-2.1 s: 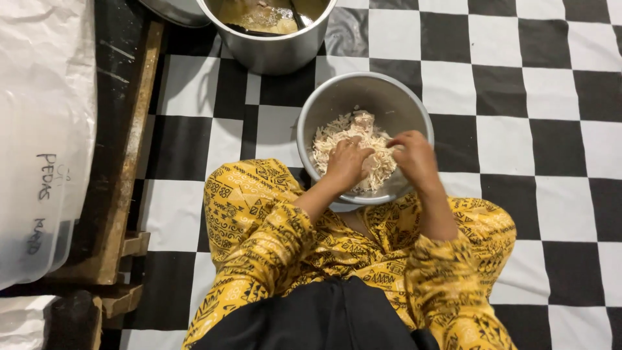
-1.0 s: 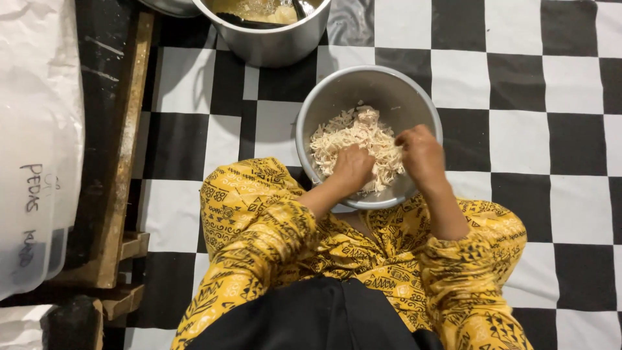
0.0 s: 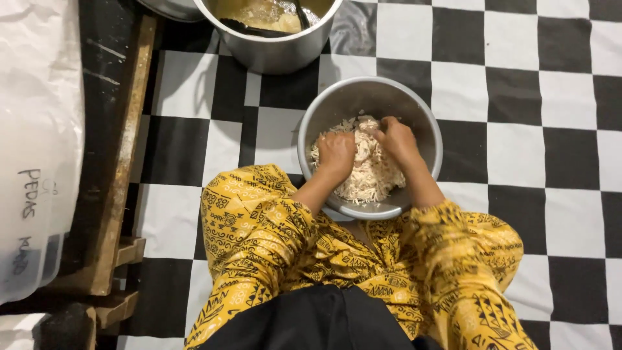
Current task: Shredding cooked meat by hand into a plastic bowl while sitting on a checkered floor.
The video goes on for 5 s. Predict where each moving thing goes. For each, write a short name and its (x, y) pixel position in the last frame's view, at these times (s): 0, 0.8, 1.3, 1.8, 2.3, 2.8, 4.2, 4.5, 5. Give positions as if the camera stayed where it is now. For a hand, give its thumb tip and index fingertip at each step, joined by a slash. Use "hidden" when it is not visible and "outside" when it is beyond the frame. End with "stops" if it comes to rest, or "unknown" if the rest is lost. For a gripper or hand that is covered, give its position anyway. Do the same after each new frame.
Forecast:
large piece of cooked chicken: (367, 130) (411, 134) (376, 167) (368, 164) (368, 164) (368, 164) (368, 164) (368, 164) hidden
small chunk of cooked chicken: hidden hidden (353, 116) (360, 114) (364, 119) (346, 116) (376, 150) (365, 151) (362, 140)
left hand: (353, 149)/(348, 147) (357, 148)/(355, 142) (358, 123)/(346, 115) (362, 118)/(358, 103) (361, 125)/(359, 113) (347, 134)/(343, 111) (375, 153)/(375, 140) (350, 146)/(360, 137) (349, 159)/(350, 160)
right hand: (373, 133)/(383, 124) (411, 137)/(435, 107) (373, 168)/(367, 162) (388, 123)/(391, 116) (402, 145)/(399, 142) (375, 187)/(374, 182) (380, 158)/(387, 140) (388, 158)/(393, 145) (395, 156)/(388, 145)

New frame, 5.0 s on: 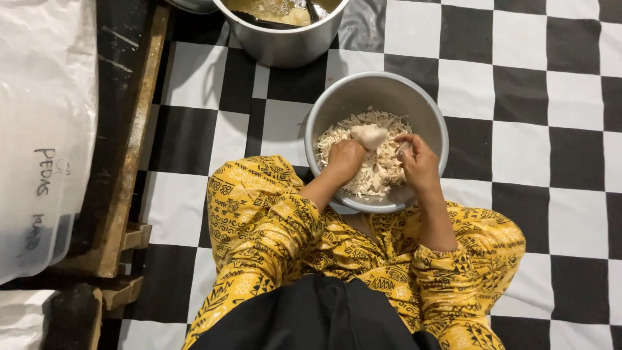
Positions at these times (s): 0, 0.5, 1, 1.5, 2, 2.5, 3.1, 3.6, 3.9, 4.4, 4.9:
small chunk of cooked chicken: (368, 136) (381, 150) (369, 148) (376, 145) (377, 143) (384, 150) (377, 155) (376, 148) (375, 149) (372, 149) (365, 144)
left hand: (356, 155)/(356, 156) (376, 158)/(376, 151) (349, 147)/(347, 147) (382, 146)/(381, 134) (376, 145)/(381, 125) (385, 156)/(384, 143) (369, 154)/(373, 144) (367, 155)/(374, 136) (369, 160)/(375, 142) (370, 160)/(371, 135) (369, 159)/(369, 127)
right hand: (402, 152)/(395, 141) (386, 153)/(391, 145) (417, 158)/(417, 142) (394, 172)/(388, 166) (403, 152)/(402, 152) (399, 165)/(403, 157) (380, 166)/(386, 156) (390, 155)/(395, 141) (375, 160)/(379, 147) (375, 161)/(379, 147) (394, 157)/(393, 149)

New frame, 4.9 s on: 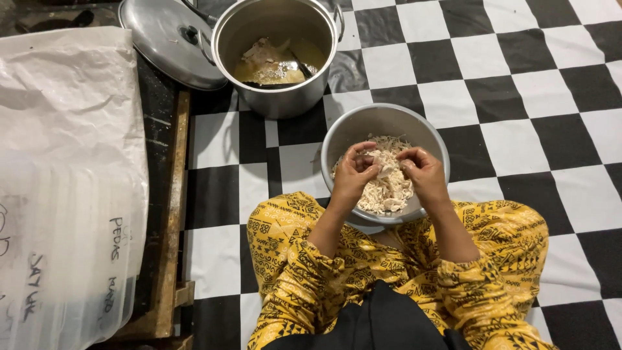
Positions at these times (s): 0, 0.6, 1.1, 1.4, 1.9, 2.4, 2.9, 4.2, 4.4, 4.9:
left hand: (381, 170)/(374, 144) (383, 172)/(379, 150) (382, 171)/(381, 151) (382, 169)/(374, 144) (381, 169)/(374, 144) (381, 169)/(369, 139) (380, 169)/(371, 141) (379, 169)/(367, 136) (382, 168)/(372, 137) (362, 170)/(368, 162)
right hand: (402, 165)/(399, 158) (387, 171)/(390, 161) (387, 174)/(389, 165) (401, 167)/(395, 164) (398, 168)/(390, 163) (397, 165)/(389, 161) (393, 165)/(388, 160) (384, 169)/(385, 162) (389, 167)/(388, 160) (391, 209)/(392, 203)

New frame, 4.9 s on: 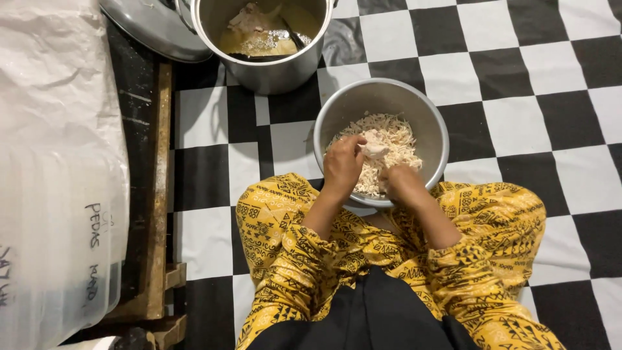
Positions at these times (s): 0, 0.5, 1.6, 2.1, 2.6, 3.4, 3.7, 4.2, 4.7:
small chunk of cooked chicken: (372, 148) (368, 150) (378, 147) (384, 153) (384, 156) (379, 151) (380, 148) (378, 145) (375, 146)
left hand: (358, 153)/(364, 144) (351, 173)/(352, 175) (378, 154)/(376, 135) (388, 162)/(379, 153) (384, 163)/(379, 149) (377, 154)/(376, 142) (380, 156)/(379, 141) (378, 157)/(374, 135) (381, 152)/(369, 128)
right hand: (386, 193)/(387, 187) (374, 186)/(374, 177) (385, 160)/(387, 154) (396, 150)/(404, 145) (387, 156)/(392, 144) (393, 152)/(396, 144) (381, 162)/(387, 148) (387, 159)/(387, 150) (387, 159)/(387, 151)

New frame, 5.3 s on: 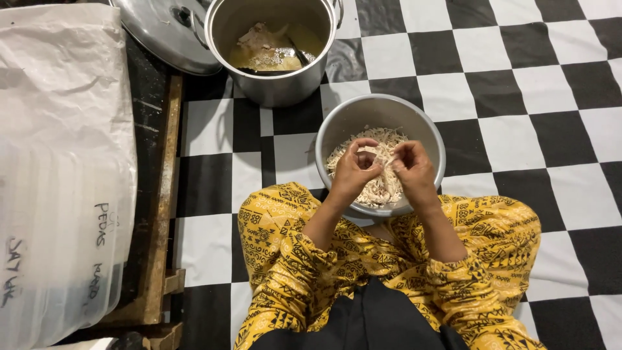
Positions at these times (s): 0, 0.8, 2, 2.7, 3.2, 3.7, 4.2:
left hand: (382, 168)/(374, 143) (375, 155)/(374, 142) (381, 166)/(374, 140) stops
right hand: (395, 164)/(395, 153) (400, 164)/(396, 160) (391, 168)/(391, 161) (383, 172)/(385, 163) (394, 160)/(394, 153) (393, 164)/(388, 157) (395, 164)/(390, 157)

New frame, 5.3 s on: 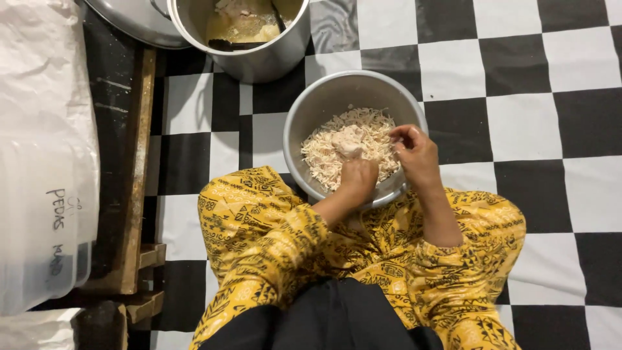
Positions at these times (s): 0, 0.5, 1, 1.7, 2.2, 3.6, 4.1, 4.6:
small chunk of cooked chicken: (349, 144) (350, 154) (364, 149) (338, 144) (365, 142) (361, 148) (375, 149) (377, 144)
left hand: (372, 172)/(372, 176) (353, 171)/(349, 151) (354, 150)/(351, 136) (344, 166)/(343, 160) (349, 159)/(347, 146) (363, 155)/(355, 138) (354, 151)/(348, 149) (359, 158)/(354, 148)
right hand: (395, 149)/(387, 138) (375, 154)/(378, 144) (370, 148)/(370, 134) (367, 146)/(373, 130) (387, 144)/(376, 137) (362, 162)/(364, 149) (387, 137)/(384, 131) (377, 140)/(385, 132)

